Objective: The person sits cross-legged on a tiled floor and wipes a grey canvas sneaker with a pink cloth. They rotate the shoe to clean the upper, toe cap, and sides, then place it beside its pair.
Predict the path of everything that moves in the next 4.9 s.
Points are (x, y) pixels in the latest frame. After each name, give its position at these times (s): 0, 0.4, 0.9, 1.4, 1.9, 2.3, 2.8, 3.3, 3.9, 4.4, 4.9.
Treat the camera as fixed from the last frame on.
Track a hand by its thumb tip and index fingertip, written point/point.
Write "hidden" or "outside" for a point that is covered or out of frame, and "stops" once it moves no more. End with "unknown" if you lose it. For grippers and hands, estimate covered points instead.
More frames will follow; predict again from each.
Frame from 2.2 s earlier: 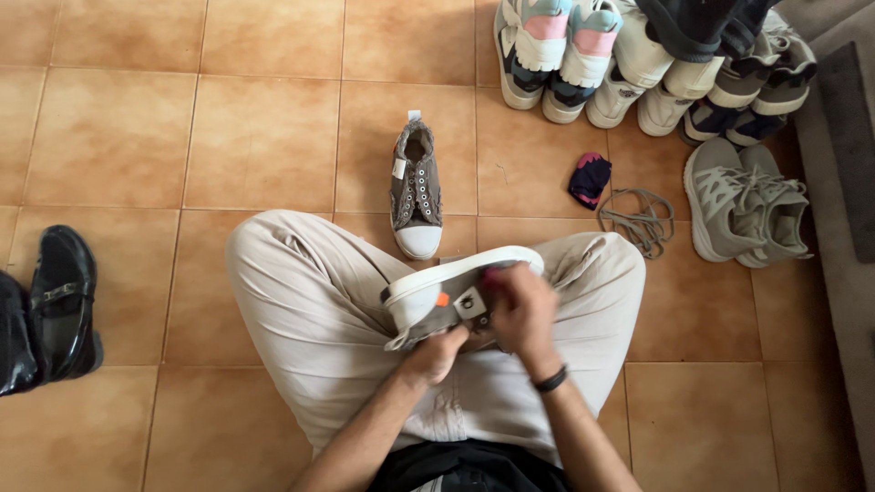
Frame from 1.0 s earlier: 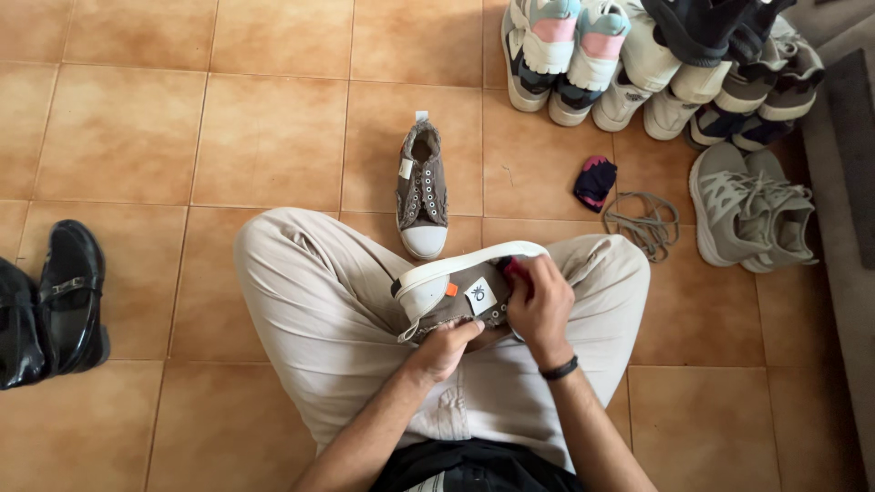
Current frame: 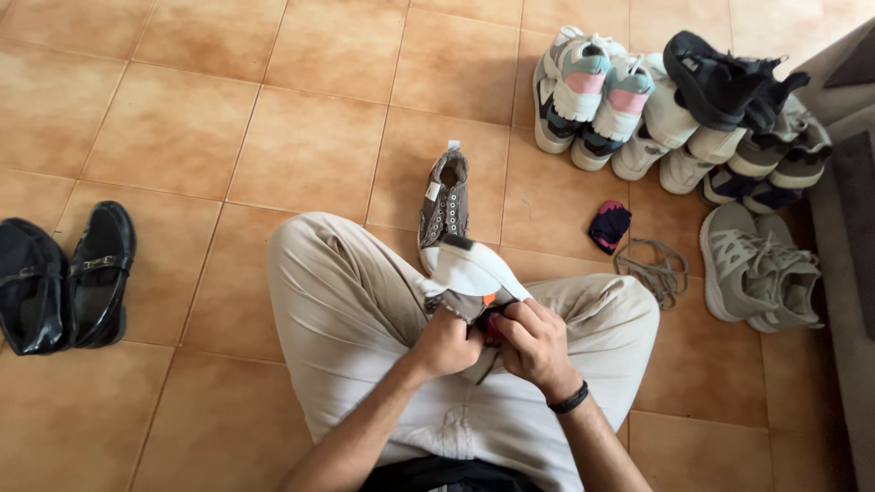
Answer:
grey canvas sneaker: (474, 290) (466, 288) (472, 292) (487, 307) (480, 307) (494, 311) (493, 307) (473, 296) (497, 305) (466, 324) (448, 317)
pink and navy cloth: (494, 325) (488, 302) (512, 289) (517, 269) (493, 276) (533, 320) (519, 348) (496, 337) (606, 324) (515, 322) (449, 328)
left hand: (477, 325)/(489, 304) (476, 322)/(487, 304) (475, 281)/(479, 290) (490, 305)/(498, 301) (489, 315)/(497, 308) (497, 300)/(504, 307) (475, 288)/(498, 293) (437, 269)/(460, 276) (520, 333)/(503, 329) (464, 394)/(453, 347) (440, 362)/(447, 328)
right hand: (507, 324)/(498, 315) (502, 307)/(496, 298) (507, 291)/(513, 284) (529, 277)/(524, 271) (509, 289)/(506, 276) (531, 326)/(525, 317) (520, 349)/(517, 347) (502, 343)/(503, 335) (622, 313)/(622, 319) (529, 313)/(529, 310) (461, 326)/(454, 321)

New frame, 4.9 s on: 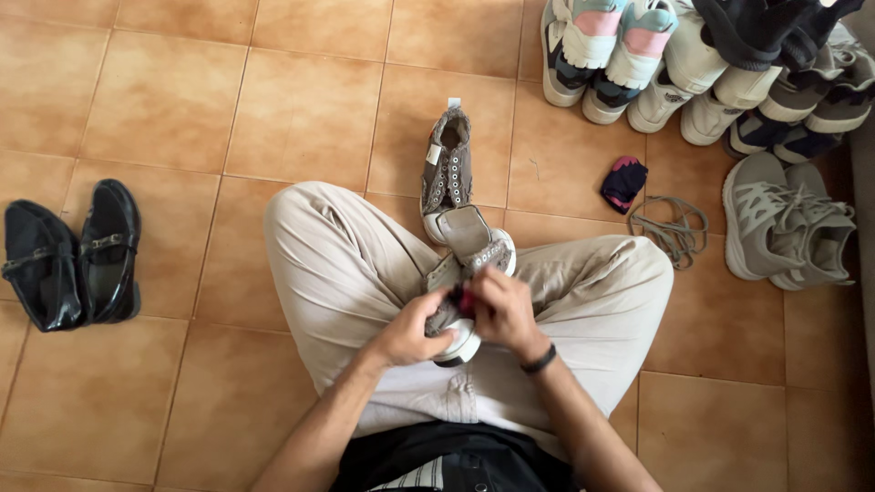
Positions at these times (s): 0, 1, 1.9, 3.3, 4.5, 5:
grey canvas sneaker: (465, 287) (479, 292) (462, 311) (488, 325) (485, 313) (481, 312)
pink and navy cloth: (466, 299) (480, 307) (506, 268) (518, 266) (467, 310) (470, 304)
left hand: (459, 334)/(464, 298) (478, 274)/(492, 275) (474, 294)/(476, 288) (494, 302)/(504, 288) (472, 329)/(485, 287) (452, 316)/(476, 282)
right hand: (480, 296)/(471, 292) (480, 312)/(481, 303) (507, 267)/(504, 261) (514, 262)/(516, 264) (483, 307)/(473, 297) (487, 311)/(476, 299)

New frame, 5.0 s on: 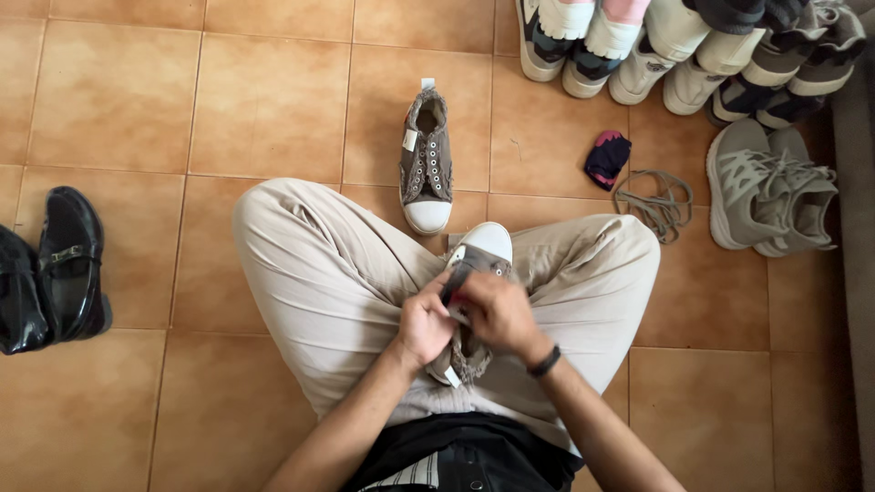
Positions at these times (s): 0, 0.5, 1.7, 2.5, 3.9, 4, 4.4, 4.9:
grey canvas sneaker: (469, 301) (467, 304) (480, 300) (470, 209) (474, 149) (480, 153) (480, 154) (469, 145)
pink and navy cloth: (458, 294) (498, 280) (532, 272) (497, 232) (437, 157) (440, 156) (443, 160) (457, 147)
left hand: (440, 306)/(463, 270) (463, 284)/(473, 268) (460, 285)/(461, 280) (444, 221)/(450, 198) (448, 136)/(451, 142) (445, 136)/(450, 145) (444, 138)/(449, 143) (438, 130)/(440, 138)
right hand: (475, 300)/(464, 289) (499, 282)/(497, 280) (530, 265)/(535, 262) (486, 235)/(492, 217) (446, 173)/(447, 159) (441, 169)/(439, 155) (448, 175)/(443, 159) (461, 161)/(465, 153)

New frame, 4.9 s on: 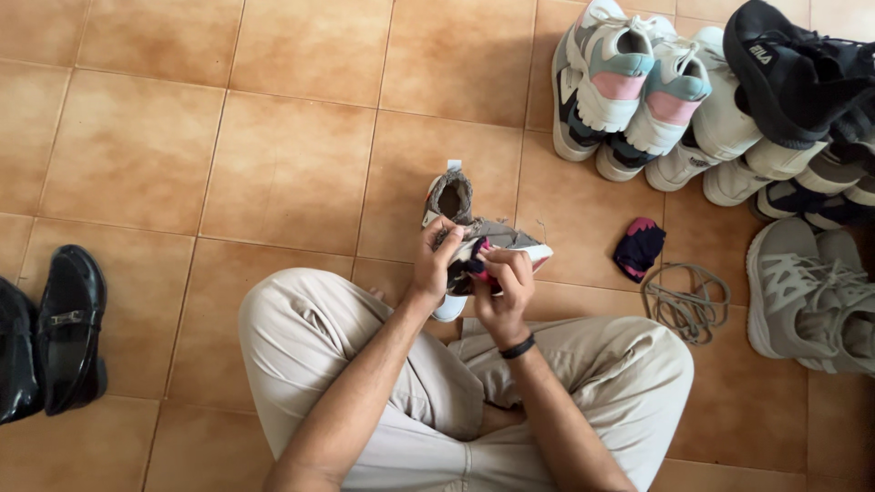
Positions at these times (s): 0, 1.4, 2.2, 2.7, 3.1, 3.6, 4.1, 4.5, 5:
grey canvas sneaker: (492, 250) (493, 273) (494, 263) (500, 256) (500, 258) (501, 265) (501, 270) (495, 296) (512, 310)
pink and navy cloth: (480, 261) (503, 274) (523, 268) (504, 273) (521, 264) (533, 263) (555, 246) (562, 238) (568, 257)
left hand: (459, 232)/(462, 239) (500, 282)/(486, 233) (480, 294)/(488, 260) (491, 285)/(486, 242) (492, 288)/(488, 237) (500, 289)/(500, 239) (487, 301)/(506, 256) (510, 304)/(480, 239) (529, 328)/(521, 250)
right hand: (483, 275)/(489, 271) (498, 274)/(501, 267) (515, 269)/(520, 264) (507, 274)/(504, 268) (522, 256)/(523, 253) (539, 257)/(539, 255) (555, 239)/(564, 243) (561, 231)/(559, 237) (573, 245)/(563, 253)

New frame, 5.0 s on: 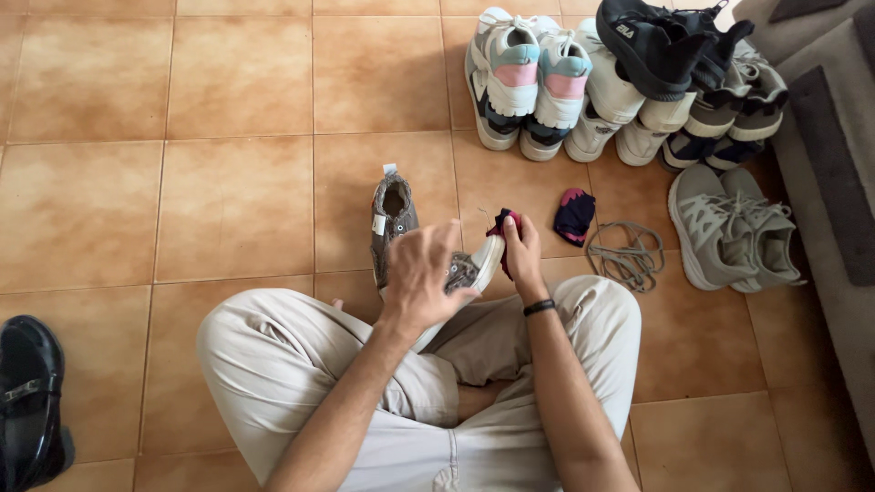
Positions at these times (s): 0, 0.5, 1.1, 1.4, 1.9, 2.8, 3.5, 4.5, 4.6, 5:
grey canvas sneaker: (458, 280) (438, 295) (447, 299) (475, 291) (413, 308) (391, 325) (389, 326) (397, 310) stops
pink and navy cloth: (507, 231) (494, 290) (514, 269) (535, 279) (461, 315) (375, 338) (399, 340) (420, 322) (406, 319) (432, 319)
left hand: (479, 295)/(452, 222) (489, 309)/(494, 283) (487, 313)/(498, 289) (504, 310)/(495, 271) (425, 321)/(421, 298) (359, 322)/(375, 321) (355, 320)/(372, 320) (383, 306)/(377, 304) (377, 303)/(370, 304) (369, 301)/(363, 305)
right hand: (509, 219)/(503, 229) (498, 295)/(495, 287) (523, 267)/(523, 266) (546, 266)/(538, 273) (451, 309)/(460, 314) (397, 342)/(382, 334) (408, 340)/(402, 342) (428, 331)/(421, 319) (419, 330)/(414, 319) (437, 330)/(436, 320)

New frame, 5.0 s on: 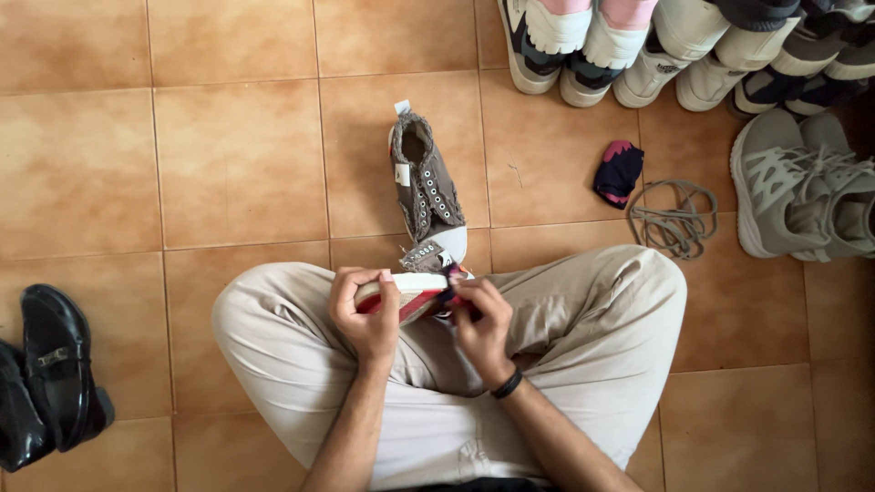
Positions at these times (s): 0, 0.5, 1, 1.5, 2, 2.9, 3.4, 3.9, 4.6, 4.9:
grey canvas sneaker: (414, 283) (414, 288) (411, 291) (424, 293) (429, 314) (427, 304) (430, 306) (430, 309) (421, 313) (429, 311)
pink and navy cloth: (455, 287) (471, 292) (451, 301) (438, 364) (490, 288) (479, 278) (388, 333) (409, 355) (454, 311) (449, 329)
left hand: (386, 272)/(380, 276) (389, 277)/(383, 279) (390, 280)/(382, 285) (389, 289)/(391, 290) (409, 350)/(408, 349) (422, 356)/(380, 301) (397, 355)/(367, 294) (408, 365)/(378, 297) (426, 358)/(381, 322) (428, 360)/(383, 317)
right hand: (461, 298)/(460, 289) (475, 296)/(468, 281) (462, 297)/(453, 281) (447, 350)/(438, 337) (500, 280)/(504, 267) (467, 267)/(478, 258) (397, 346)/(390, 339) (418, 352)/(410, 348) (458, 305)/(454, 303) (448, 325)/(451, 323)

